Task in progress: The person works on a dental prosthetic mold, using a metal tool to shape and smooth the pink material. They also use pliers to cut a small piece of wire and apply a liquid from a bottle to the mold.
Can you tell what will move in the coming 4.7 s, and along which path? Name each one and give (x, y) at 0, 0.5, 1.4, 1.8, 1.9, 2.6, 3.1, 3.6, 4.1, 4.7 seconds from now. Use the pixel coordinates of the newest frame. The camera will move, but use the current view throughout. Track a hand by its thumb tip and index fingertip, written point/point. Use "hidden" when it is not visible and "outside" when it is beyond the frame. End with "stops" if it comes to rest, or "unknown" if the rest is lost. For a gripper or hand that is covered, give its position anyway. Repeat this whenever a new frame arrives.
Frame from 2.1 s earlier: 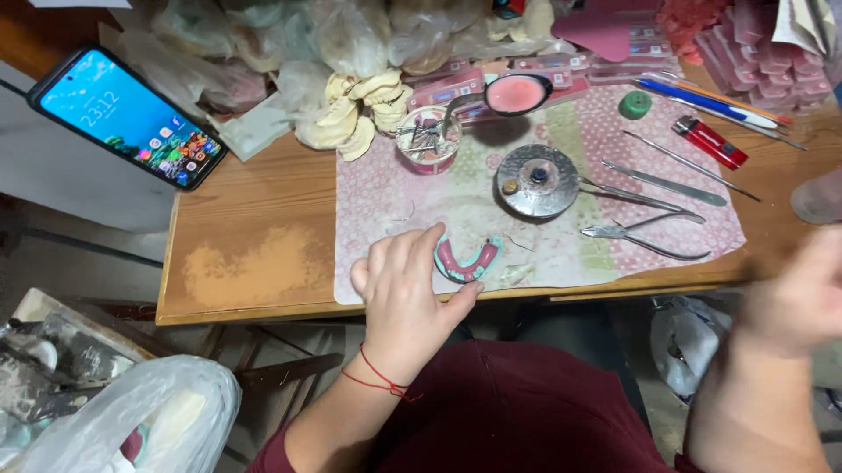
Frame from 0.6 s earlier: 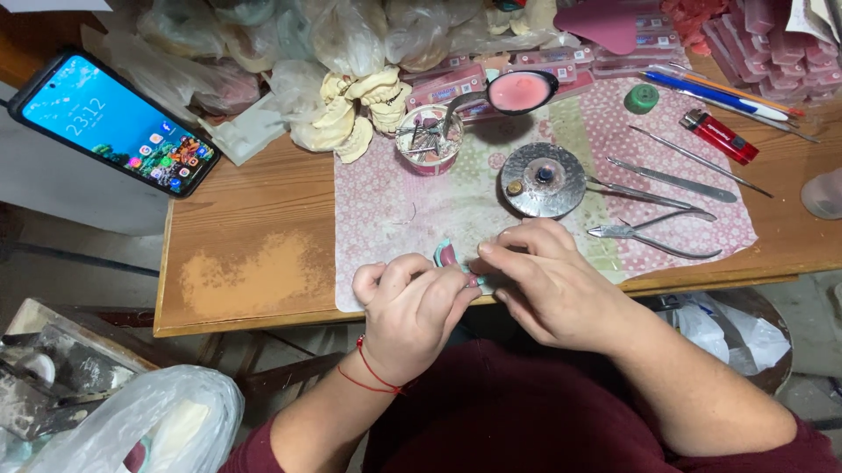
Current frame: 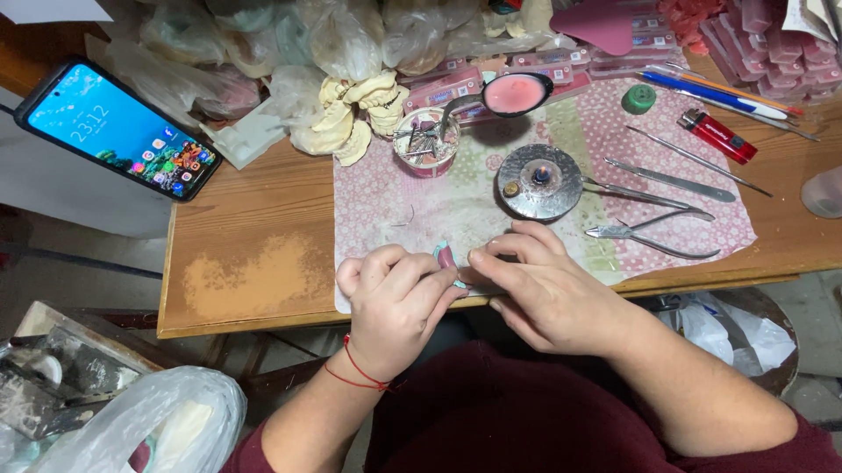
teal dental mold with pink wax: (457, 272) (469, 271) (469, 271) (469, 271) (469, 271) (469, 271) (469, 271) (471, 270) (479, 253) (481, 245)
translucent bottle with nozzle: (825, 193) (825, 193) (825, 193) (825, 193) (825, 193) (825, 193) (825, 193) (825, 193) outside (542, 280)
small bent wire clasp: (408, 215) (407, 218) hidden hidden hidden (477, 285) (565, 260) stops
left hand: (459, 283)/(457, 272) (393, 229)/(393, 227) (428, 310)/(415, 304) (419, 306)/(411, 321) (418, 311)/(412, 317) (468, 291)/(464, 291) (463, 300)/(426, 233) (482, 298)/(444, 242) (488, 274)/(446, 217) (489, 258)/(449, 200)
right hand: (496, 302)/(472, 255) (536, 269)/(561, 229) (533, 269)/(550, 240) (534, 272)/(547, 241) (534, 271)/(540, 247) (502, 288)/(501, 292) (580, 258)/(591, 261) (643, 249)/(633, 244) (822, 184)/outside (529, 311)/(540, 246)

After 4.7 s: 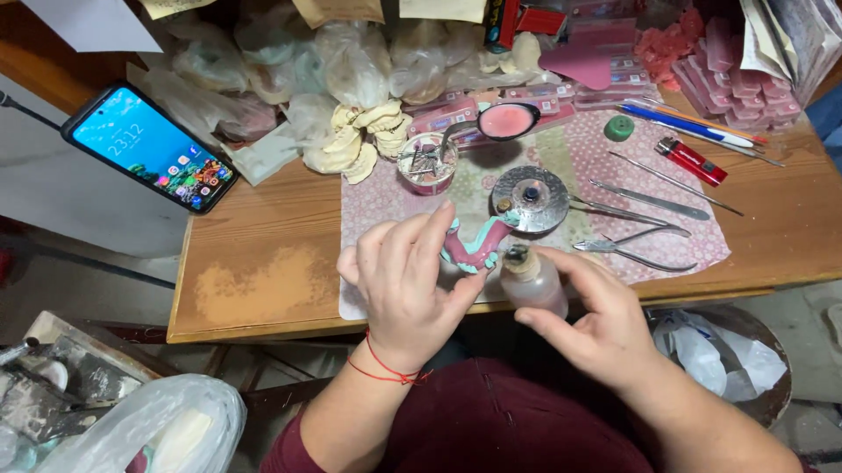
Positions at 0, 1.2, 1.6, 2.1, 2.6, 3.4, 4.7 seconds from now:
teal dental mold with pink wax: (476, 247) (470, 252) (448, 267) (449, 264) (449, 264) (449, 264) (434, 271)
translucent bottle with nozzle: (531, 281) (568, 273) (817, 217) (784, 224) stops
small bent wire clasp: (515, 259) (515, 259) (515, 259) (538, 276) (563, 294) (516, 310) (448, 264)
left hand: (484, 261)/(448, 208) (483, 272)/(440, 222) (467, 289)/(429, 243) (580, 295)/(565, 275) (570, 301)/(570, 289) (504, 314)/(512, 312) (440, 282)/(435, 256)
right hand: (521, 315)/(531, 255) (565, 301)/(583, 255) (787, 230)/outside (750, 280)/(779, 277) (576, 304)/(573, 291) (535, 304)/(524, 301) (449, 264)/(458, 261)

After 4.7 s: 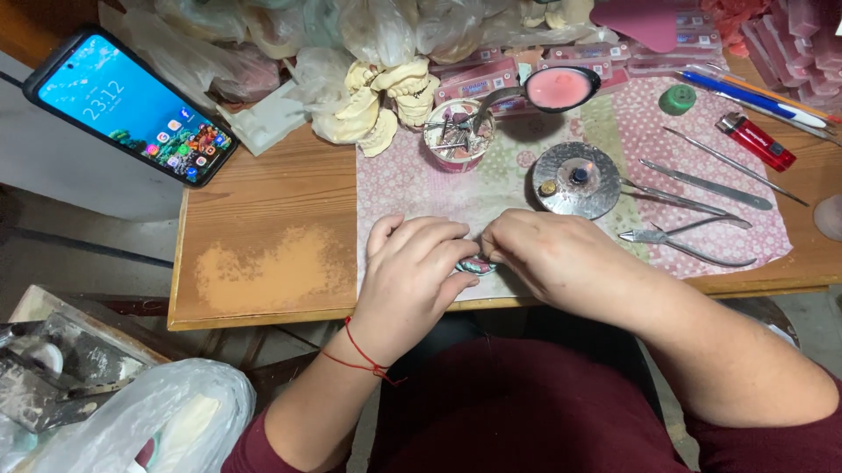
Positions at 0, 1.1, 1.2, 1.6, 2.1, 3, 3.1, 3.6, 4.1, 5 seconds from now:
teal dental mold with pink wax: (474, 264) (485, 262) (485, 262) (483, 261) (483, 256) (482, 255) (481, 255) (481, 262) (486, 254) (498, 259)
left hand: (479, 276)/(476, 247) (479, 270)/(479, 259) (479, 270)/(479, 259) (484, 271)/(481, 263) (484, 261)/(484, 266) (477, 259)/(480, 272) (480, 258)/(483, 270) (478, 280)/(476, 243) (491, 269)/(481, 271) (496, 278)/(492, 270)
right hand: (491, 257)/(500, 253) (510, 268)/(496, 243) (508, 269)/(495, 246) (505, 268)/(495, 253) (500, 265)/(500, 262) (502, 265)/(505, 262) (502, 265)/(499, 249) (500, 266)/(493, 257) (500, 266)/(501, 263) (535, 267)/(530, 236)

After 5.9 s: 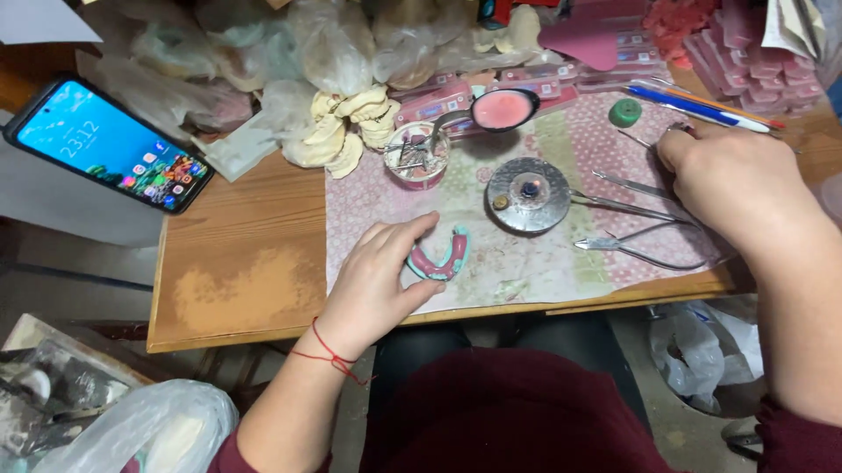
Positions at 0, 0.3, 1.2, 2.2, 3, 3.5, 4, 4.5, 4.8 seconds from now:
thin metal wax carving tool: (678, 159) (710, 141) (621, 233) (620, 233) (621, 233) (620, 232) (620, 234) (541, 281) (528, 279)
left hand: (440, 288)/(434, 220) (442, 284)/(439, 215) (447, 282)/(450, 209) (448, 280)/(452, 210) (449, 281)/(452, 211) stops
right hand: (688, 172)/(685, 163) (704, 176)/(678, 139) (621, 219)/(582, 206) (612, 224)/(583, 212) (611, 225)/(582, 213) (611, 224)/(582, 213) (610, 225)/(581, 213) (518, 274)/(516, 267) (501, 267)/(495, 267)

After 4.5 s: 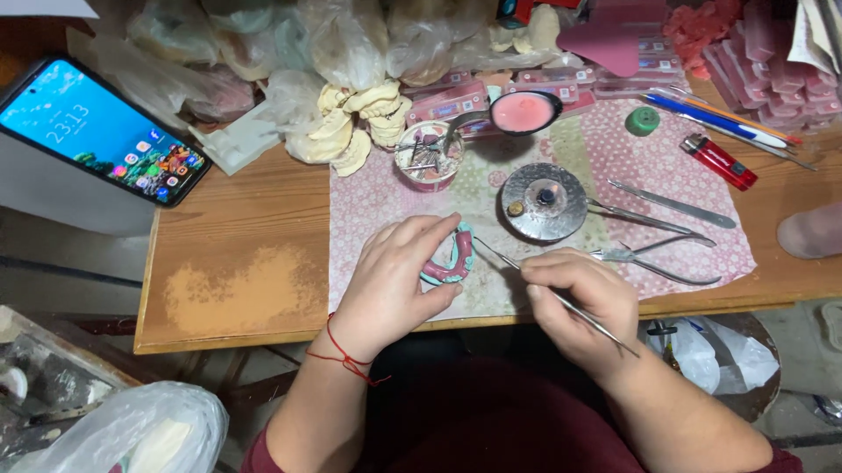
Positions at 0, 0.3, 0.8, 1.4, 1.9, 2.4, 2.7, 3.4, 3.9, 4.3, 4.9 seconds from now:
thin metal wax carving tool: (555, 296) (542, 293) (545, 295) (546, 298) (617, 264) (619, 263) (622, 264) (616, 281) (539, 332) (531, 333) (568, 309)
left hand: (452, 290)/(459, 220) (450, 289)/(457, 221) (450, 289)/(456, 222) (449, 288)/(456, 222) (454, 302)/(448, 202) (424, 299)/(455, 214) (450, 304)/(440, 208) (456, 304)/(432, 213) (456, 302)/(430, 215) (455, 300)/(430, 215) (448, 300)/(427, 212)
right hand: (531, 286)/(528, 279) (514, 280)/(507, 279) (518, 280)/(510, 283) (522, 283)/(515, 285) (599, 249)/(583, 236) (605, 248)/(590, 236) (606, 247)/(595, 237) (593, 267)/(588, 248) (514, 316)/(501, 315) (505, 319)/(491, 316) (550, 316)/(522, 304)

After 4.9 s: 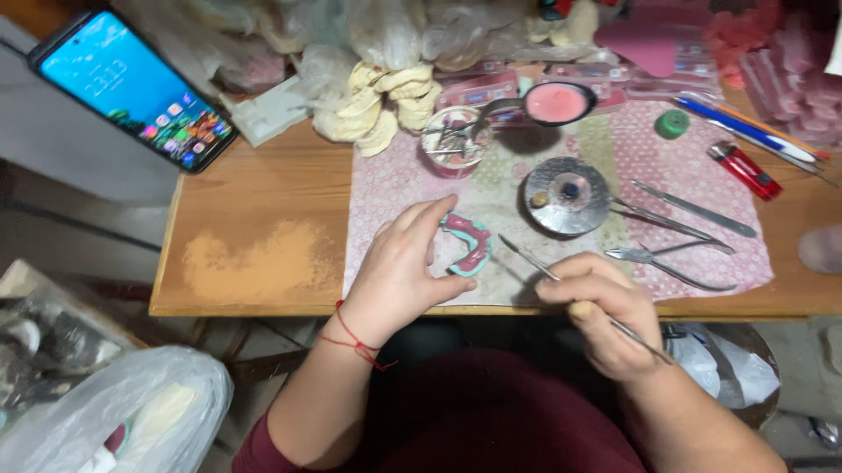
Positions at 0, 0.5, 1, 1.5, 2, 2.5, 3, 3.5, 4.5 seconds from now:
thin metal wax carving tool: (588, 302) (747, 256) (684, 246) hidden hidden hidden hidden hidden hidden
metal pliers: (664, 260) (664, 260) (661, 263) (673, 161) (686, 155) stops
round metal alcohol burner: (567, 196) (567, 196) (567, 196) (567, 196) (567, 196) (566, 196) (549, 163) stops
small tub of metal bits with wax ladle: (455, 142) (455, 142) (455, 142) (455, 142) (455, 142) (462, 137) (460, 146) (465, 150) (469, 151)
long metal tweezers: (671, 223) (671, 223) (671, 223) (671, 223) (671, 223) (671, 223) (647, 204) (634, 198) (614, 189)
left hand: (465, 286)/(452, 197) (465, 284)/(453, 189) (465, 284)/(454, 193) (465, 286)/(453, 193) (478, 238)/(450, 152) (478, 172)/(456, 89) (474, 177)/(462, 93) (476, 190)/(454, 99) (420, 253)/(400, 214)
right hand: (571, 307)/(542, 293) (754, 333)/(735, 244) (671, 275)/(690, 280) (670, 172)/(694, 180) (676, 182)/(690, 172) (560, 240)/(602, 173) (539, 202)/(584, 145) (577, 212)/(596, 165) (765, 330)/outside

